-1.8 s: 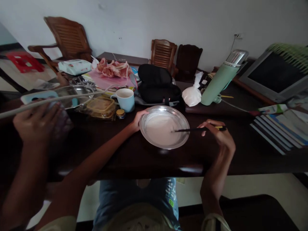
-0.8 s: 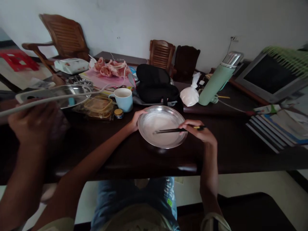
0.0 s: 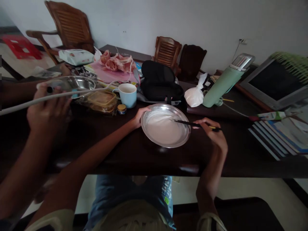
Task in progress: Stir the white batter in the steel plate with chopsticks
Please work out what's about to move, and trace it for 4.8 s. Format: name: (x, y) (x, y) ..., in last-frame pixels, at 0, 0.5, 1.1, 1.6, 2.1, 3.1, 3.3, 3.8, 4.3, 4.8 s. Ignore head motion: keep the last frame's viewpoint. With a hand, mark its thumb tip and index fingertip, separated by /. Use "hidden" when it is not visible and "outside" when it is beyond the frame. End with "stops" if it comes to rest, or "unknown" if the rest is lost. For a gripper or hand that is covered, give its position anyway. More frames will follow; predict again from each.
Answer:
black chopsticks with gold bands: (196, 125) (180, 132) (184, 134) (198, 127) (181, 130) (186, 128) (185, 134) (194, 126) (182, 131) (194, 126)
right hand: (195, 123)/(192, 127) (190, 128)/(187, 132) (190, 128)/(187, 132) (196, 123)/(193, 128) (190, 127)/(187, 131) (194, 125)/(191, 129) (192, 127)/(189, 132) (195, 122)/(193, 127) (191, 124)/(189, 130) (194, 121)/(192, 127)

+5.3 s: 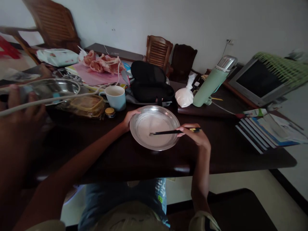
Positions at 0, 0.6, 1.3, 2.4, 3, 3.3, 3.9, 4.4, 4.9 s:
black chopsticks with gold bands: (175, 132) (183, 125) (187, 127) (177, 125) (176, 133) (184, 137) (188, 129) (172, 132) (188, 130)
right hand: (179, 127)/(176, 129) (182, 123)/(183, 127) (185, 121)/(184, 126) (184, 124)/(181, 127) (181, 129)/(177, 132) (184, 130)/(180, 134) (185, 124)/(181, 128) (180, 131)/(176, 133) (185, 126)/(181, 130)

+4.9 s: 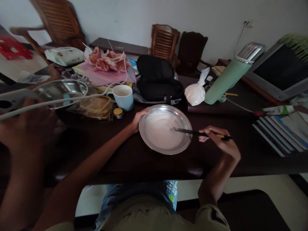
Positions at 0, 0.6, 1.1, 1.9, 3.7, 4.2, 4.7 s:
black chopsticks with gold bands: (201, 133) (198, 129) (185, 136) (199, 129) (184, 134) (196, 131) (185, 131)
left hand: (149, 113)/(156, 108) (149, 113)/(155, 108) (149, 113)/(155, 109) (149, 113)/(156, 109) (74, 123)/(90, 123) (76, 125)/(90, 124) (78, 123)/(88, 126)
right hand: (198, 129)/(193, 132) (199, 126)/(194, 129) (193, 130)/(189, 135) (199, 125)/(194, 129) (192, 129)/(187, 133) (196, 124)/(195, 132) (191, 128)/(190, 131)

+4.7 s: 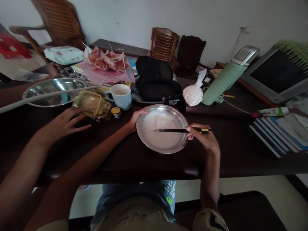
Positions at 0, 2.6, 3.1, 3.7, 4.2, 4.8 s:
black chopsticks with gold bands: (183, 130) (196, 129) (184, 124) (199, 126) (182, 127) (196, 123)
right hand: (188, 127)/(188, 130) (194, 125)/(192, 128) (193, 124)/(190, 127) (197, 122)/(194, 124) (192, 127)/(189, 128) (196, 125)/(193, 126)

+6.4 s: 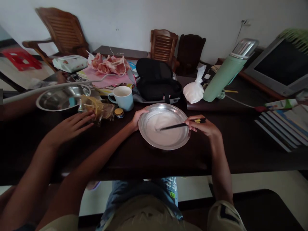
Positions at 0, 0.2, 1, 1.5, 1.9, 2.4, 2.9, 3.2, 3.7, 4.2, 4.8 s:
black chopsticks with gold bands: (182, 124) (192, 117) (185, 128) (190, 119) (186, 127) (190, 120) (198, 119) (195, 118) (191, 125) (184, 129) (188, 127)
left hand: (84, 127)/(94, 123) (86, 126)/(94, 122) (80, 125)/(85, 122) (76, 121)/(86, 119) (151, 111)/(159, 111) (150, 112)/(155, 107) stops

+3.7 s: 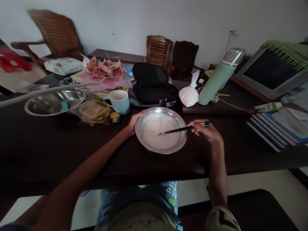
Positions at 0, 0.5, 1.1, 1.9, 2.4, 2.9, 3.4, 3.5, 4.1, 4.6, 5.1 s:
black chopsticks with gold bands: (185, 128) (180, 132) (183, 130) (177, 132) (176, 132) (176, 130) (179, 129) (189, 131) (186, 125) stops

